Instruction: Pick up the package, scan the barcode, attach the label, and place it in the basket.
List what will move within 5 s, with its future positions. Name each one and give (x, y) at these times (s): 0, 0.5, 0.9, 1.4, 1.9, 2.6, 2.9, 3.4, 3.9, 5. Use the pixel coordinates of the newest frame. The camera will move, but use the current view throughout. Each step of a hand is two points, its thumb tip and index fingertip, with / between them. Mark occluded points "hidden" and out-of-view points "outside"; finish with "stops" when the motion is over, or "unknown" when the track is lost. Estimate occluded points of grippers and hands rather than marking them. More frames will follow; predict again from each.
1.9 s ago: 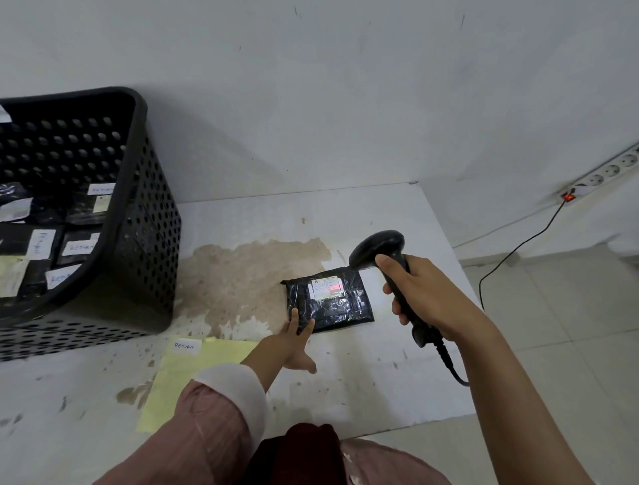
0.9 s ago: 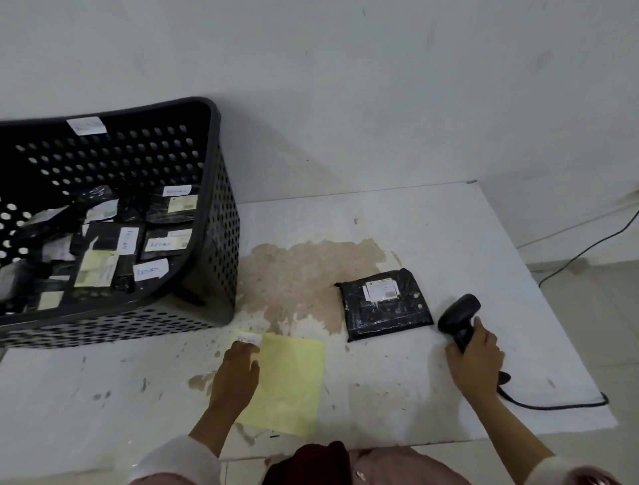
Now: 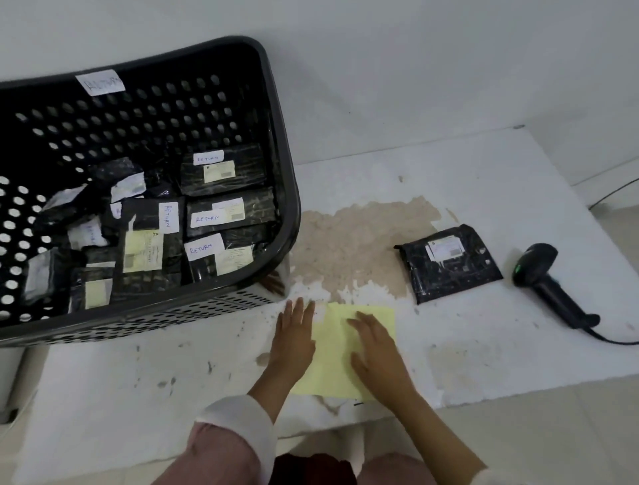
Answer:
yellow label backing sheet: (337, 351) (333, 360) (334, 363) (325, 342) (335, 328) (336, 340) (345, 340) (342, 338) (349, 327) (341, 304)
white RETURN label: (319, 311) (319, 311) (341, 295) hidden hidden hidden hidden hidden (376, 261) (530, 268)
left hand: (311, 332)/(309, 294) (314, 336)/(307, 330) (338, 318)/(330, 306) (357, 281)/(350, 271) (353, 267)/(359, 256) (343, 277)/(357, 272) (351, 261)/(357, 268) (357, 268)/(365, 272) (344, 274)/(346, 292) (310, 279)/(318, 275)
right hand: (354, 349)/(351, 316) (345, 369)/(351, 332) (344, 305)/(350, 299) (360, 267)/(359, 266) (360, 254)/(362, 251) (365, 259)/(362, 261) (363, 260)/(362, 260) (361, 263)/(359, 267) (388, 262)/(379, 277) (540, 279)/(538, 278)

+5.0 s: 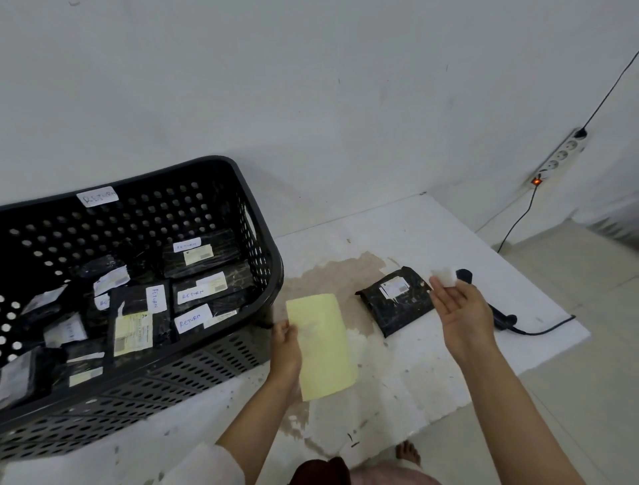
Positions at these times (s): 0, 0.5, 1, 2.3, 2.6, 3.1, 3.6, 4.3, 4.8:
black plastic-wrapped package: (397, 301) (397, 301) (397, 301) (397, 301) (406, 284) (412, 230) (436, 78) (344, 70) (165, 194)
yellow label backing sheet: (321, 346) (293, 323) stops
white RETURN label: (444, 277) (423, 288) (430, 270) (398, 299) (399, 299) (409, 241) (423, 98) (336, 99) (169, 206)
left hand: (293, 326)/(298, 321) (267, 380)/(252, 378) (361, 289)/(363, 295) (390, 310)/(384, 303) (390, 308)/(361, 305) (399, 237)/(389, 237) (407, 92)/(392, 81) (297, 78)/(304, 86) (158, 211)/(152, 203)
right hand: (452, 283)/(450, 282) (427, 288)/(425, 285) (422, 268)/(425, 268) (404, 297)/(406, 296) (404, 298)/(407, 292) (410, 245)/(413, 238) (429, 92)/(460, 52) (354, 66)/(393, 16) (211, 168)/(221, 141)

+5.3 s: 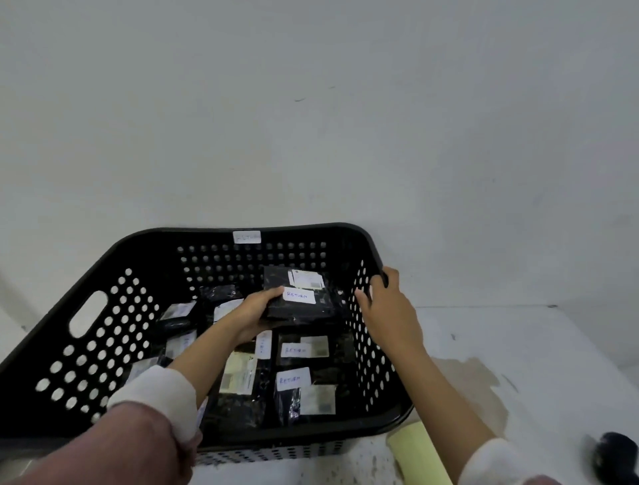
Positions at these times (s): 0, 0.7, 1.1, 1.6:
black plastic-wrapped package: (299, 294) (314, 308) stops
white RETURN label: (299, 295) (308, 313) (311, 306) (307, 306)
left hand: (284, 290)/(290, 297) (321, 337)/(314, 307) (311, 330)/(309, 299) (326, 336)/(317, 314)

